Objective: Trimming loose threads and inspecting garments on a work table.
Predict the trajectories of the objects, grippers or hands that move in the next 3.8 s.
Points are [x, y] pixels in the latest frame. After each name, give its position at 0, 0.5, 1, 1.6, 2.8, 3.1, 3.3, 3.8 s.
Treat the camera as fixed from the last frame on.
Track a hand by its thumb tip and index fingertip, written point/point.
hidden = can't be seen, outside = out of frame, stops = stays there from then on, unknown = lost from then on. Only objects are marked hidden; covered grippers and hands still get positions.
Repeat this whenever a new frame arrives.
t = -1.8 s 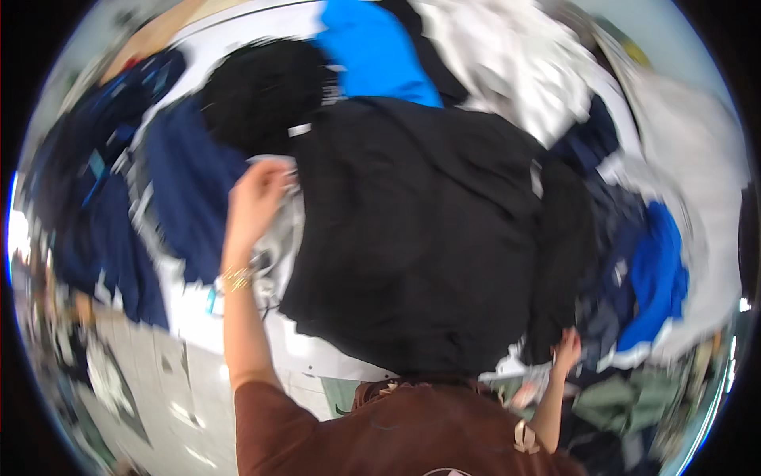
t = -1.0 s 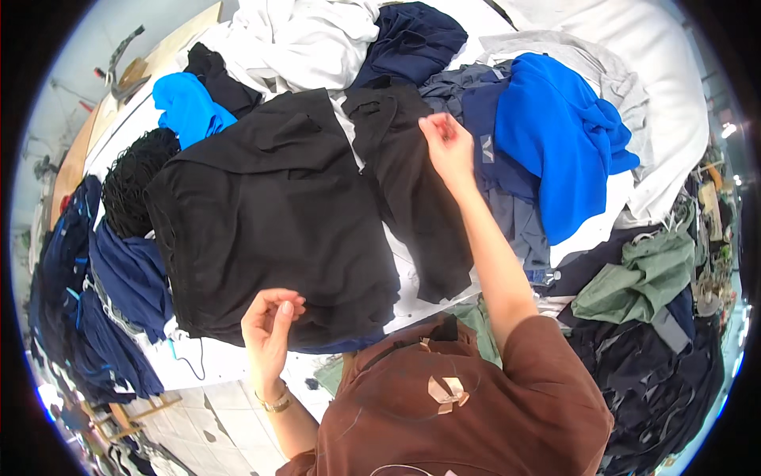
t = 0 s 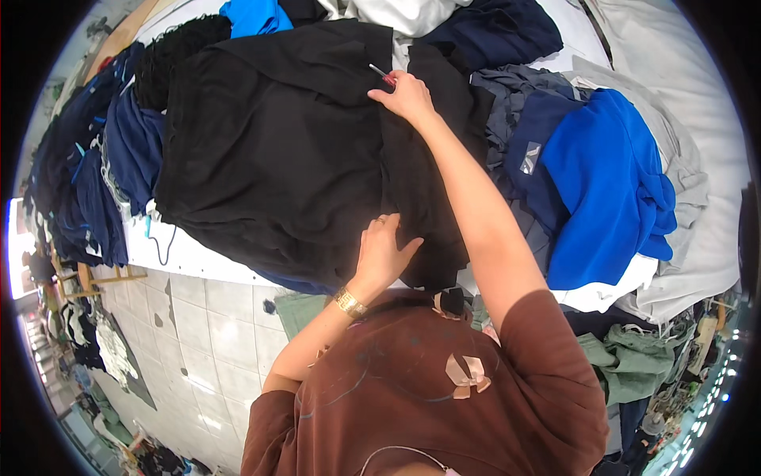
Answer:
red-handled thread snips: [383, 75] [431, 72] [446, 75] [420, 154] [435, 133] [414, 169] [411, 177] [430, 153]
black drawstring shorts: [422, 178] [427, 187] [428, 186] [408, 178] stops
left hand: [414, 240]/[398, 221] [394, 246]/[388, 232] [399, 195]/[368, 163] [386, 183]/[389, 168] [386, 199]/[355, 155] [383, 200]/[344, 150] [384, 200]/[342, 147] [386, 206]/[343, 152]
right hand: [372, 93]/[389, 82] [405, 91]/[422, 83] [410, 94]/[424, 88] [417, 169]/[438, 176] [429, 145]/[442, 155] [410, 182]/[431, 180] [407, 191]/[429, 187] [423, 165]/[442, 174]

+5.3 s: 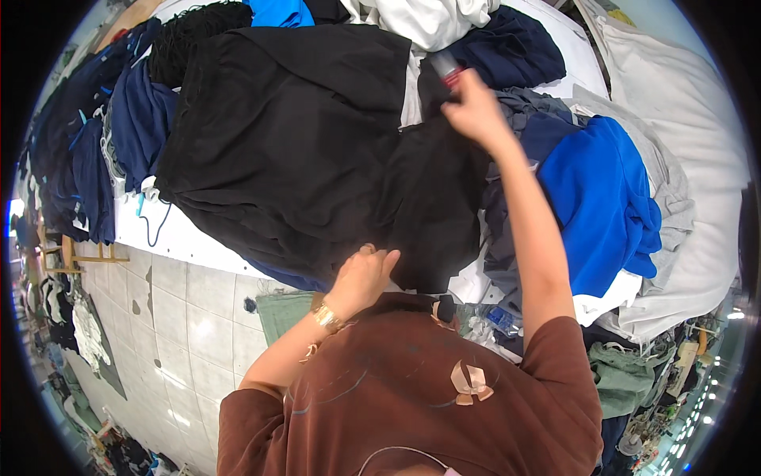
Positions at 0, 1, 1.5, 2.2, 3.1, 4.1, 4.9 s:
red-handled thread snips: [448, 70] [490, 207] [415, 220] [389, 251] [421, 152] [467, 233] [479, 248]
black drawstring shorts: [430, 190] [383, 134] [375, 153] [373, 162] [378, 130] [381, 152] [377, 156]
left hand: [395, 257]/[382, 267] [303, 215]/[307, 202] [320, 241]/[320, 236] [304, 225]/[300, 204] [299, 133]/[306, 145] [292, 220]/[294, 197] [360, 259]/[345, 239]
right hand: [448, 104]/[458, 82] [467, 200]/[487, 211] [407, 211]/[418, 212] [369, 265]/[401, 259] [422, 149]/[435, 147] [469, 225]/[477, 226] [466, 237]/[479, 242]

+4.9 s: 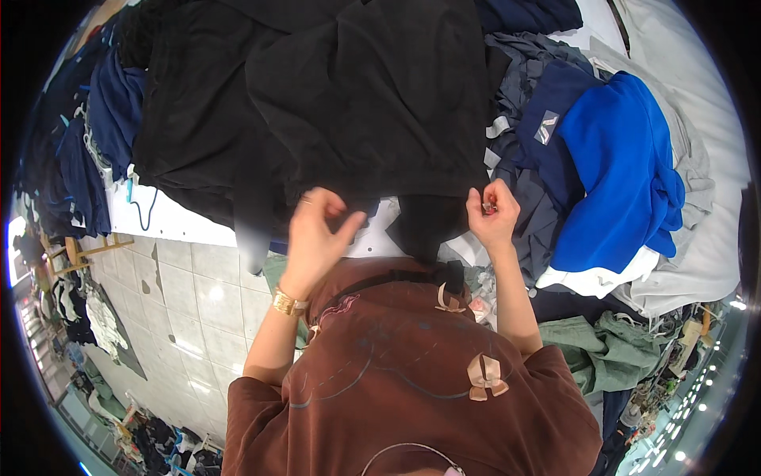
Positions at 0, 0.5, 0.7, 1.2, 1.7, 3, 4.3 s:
red-handled thread snips: [489, 207] [441, 175] [421, 176] [404, 170] [402, 169] [548, 109] hidden
black drawstring shorts: [369, 107] [371, 109] [372, 109] [370, 105] [369, 105] [379, 87] [535, 5]
left hand: [357, 222]/[339, 201] [369, 175]/[374, 188] [367, 167]/[374, 179] [372, 164]/[385, 166] [375, 168]/[385, 170] [282, 175]/[280, 150] outside
right hand: [473, 194]/[488, 201] [431, 184]/[445, 188] [413, 187]/[429, 195] [399, 181]/[414, 189] [397, 181]/[412, 187] [529, 112]/[540, 104] unknown

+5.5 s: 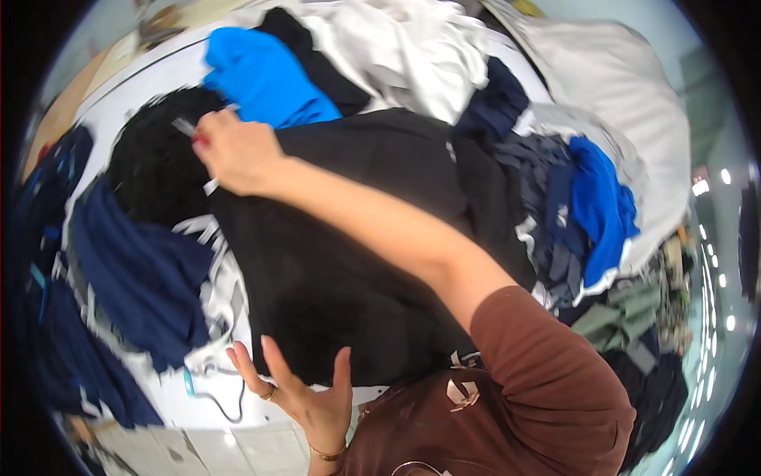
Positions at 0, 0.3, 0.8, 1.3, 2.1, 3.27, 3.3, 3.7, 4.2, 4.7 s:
red-handled thread snips: [193, 132] [188, 162] [366, 149] [523, 165] [653, 203] [502, 243] [503, 244] [498, 237] [488, 243] [479, 249]
black drawstring shorts: [351, 250] [364, 240] [351, 245] [370, 301] stops
black shorts with gray logo patch: [490, 208] [490, 208] [490, 208] [509, 238] [651, 227] [455, 216] [453, 216] [472, 218] [471, 216] [457, 217]
left hand: [335, 352]/[261, 336] [304, 332]/[261, 297] [297, 323]/[251, 292] [447, 319]/[423, 286] [564, 108]/[553, 78] [423, 282]/[412, 300] [422, 281]/[415, 301] [437, 283]/[441, 285] [433, 287]/[443, 284] [413, 279]/[423, 267]
right hand: [196, 158]/[209, 138] [193, 177]/[203, 173] [369, 156]/[370, 139] [505, 169]/[512, 176] [649, 185]/[651, 188] [494, 246]/[495, 240] [496, 245]/[496, 239] [488, 252]/[484, 246] [491, 242]/[487, 242] [477, 260]/[481, 244]

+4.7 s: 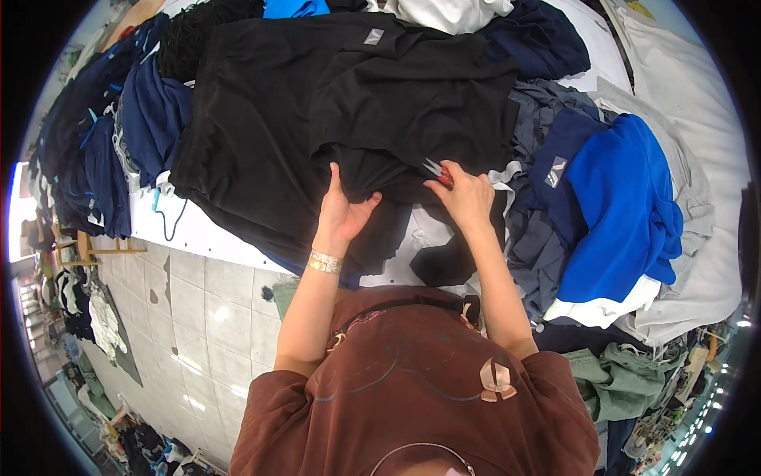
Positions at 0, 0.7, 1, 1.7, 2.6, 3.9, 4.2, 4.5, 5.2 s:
red-handled thread snips: [438, 171] [512, 146] [518, 137] [500, 117] hidden [484, 187] [493, 163] [504, 202] [498, 180]
black shorts with gray logo patch: [410, 119] [420, 108] [431, 107] [438, 122] [434, 118] [427, 143] [428, 146] [436, 146] [429, 147]
left hand: [333, 161]/[358, 160] [350, 165]/[309, 155] [417, 137]/[414, 112] [389, 86]/[397, 110] [333, 143]/[330, 124] [379, 194]/[363, 167] [438, 201]/[451, 183] [440, 190]/[449, 175] [396, 202]/[380, 197]
right hand: [431, 183]/[444, 166] [500, 141]/[493, 143] [507, 136]/[492, 132] [493, 117]/[486, 116] [550, 127]/[545, 119] [476, 212]/[489, 202] [465, 177]/[466, 173] [468, 198]/[475, 183] [480, 191]/[483, 177]

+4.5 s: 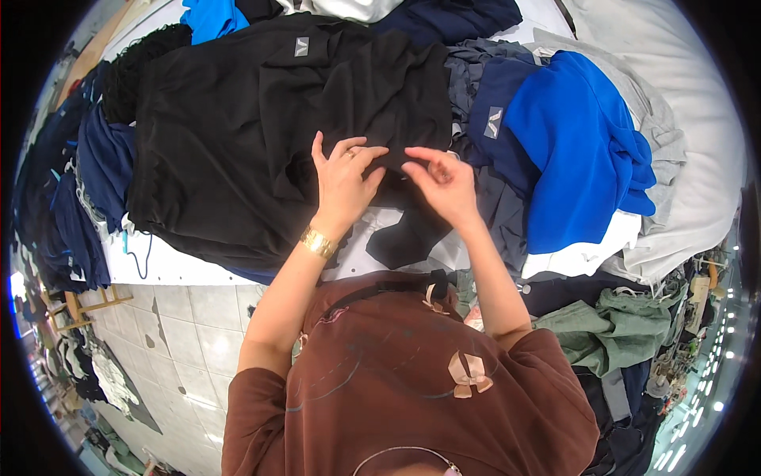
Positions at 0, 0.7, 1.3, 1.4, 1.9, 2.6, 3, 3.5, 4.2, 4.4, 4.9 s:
red-handled thread snips: [445, 167] [440, 147] [501, 96] [507, 79] outside outside outside [382, 52] [395, 53] [374, 68] [354, 43]
black shorts with gray logo patch: [357, 125] [355, 129] [356, 118] [356, 111] [334, 61] [360, 101] [350, 114] [326, 142] [319, 153] [310, 147] [298, 132]
left hand: [378, 170]/[383, 153] [337, 191]/[319, 190] [273, 173]/[274, 141] [261, 166]/[263, 132] [187, 86]/[217, 76] [266, 124]/[232, 53] [309, 96]/[317, 74] [309, 94]/[307, 92] [299, 98]/[298, 73] [279, 114]/[282, 73] [272, 99]/[285, 50]
right hand: [406, 170]/[411, 154] [423, 162]/[423, 148] [458, 104]/[465, 102] [461, 83]/[467, 81] outside [485, 8]/[465, 0] [410, 27]/[418, 13] [363, 78]/[361, 83] [359, 78]/[358, 82] [348, 97]/[353, 80] [333, 76]/[341, 52]

